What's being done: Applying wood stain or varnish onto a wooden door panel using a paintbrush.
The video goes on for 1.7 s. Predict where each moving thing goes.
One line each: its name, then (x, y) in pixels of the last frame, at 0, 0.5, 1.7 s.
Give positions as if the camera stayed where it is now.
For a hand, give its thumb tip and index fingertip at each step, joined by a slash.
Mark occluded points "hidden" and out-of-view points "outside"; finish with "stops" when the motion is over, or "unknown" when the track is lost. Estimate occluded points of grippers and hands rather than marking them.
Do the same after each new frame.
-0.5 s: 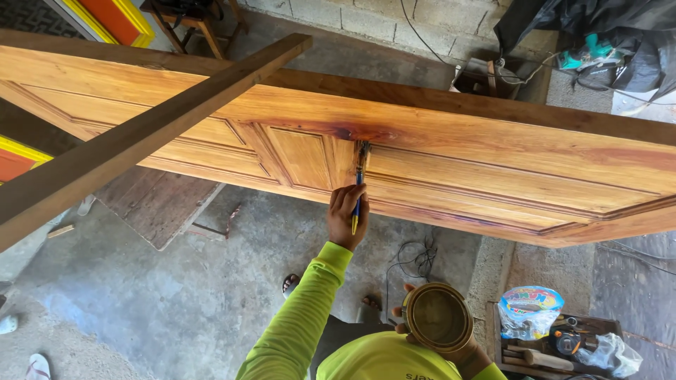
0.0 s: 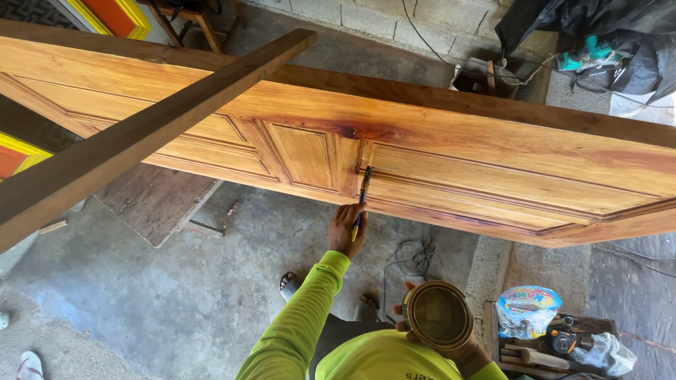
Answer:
left hand: (365, 214)/(366, 204) (366, 213)/(365, 204) (347, 208)/(348, 197)

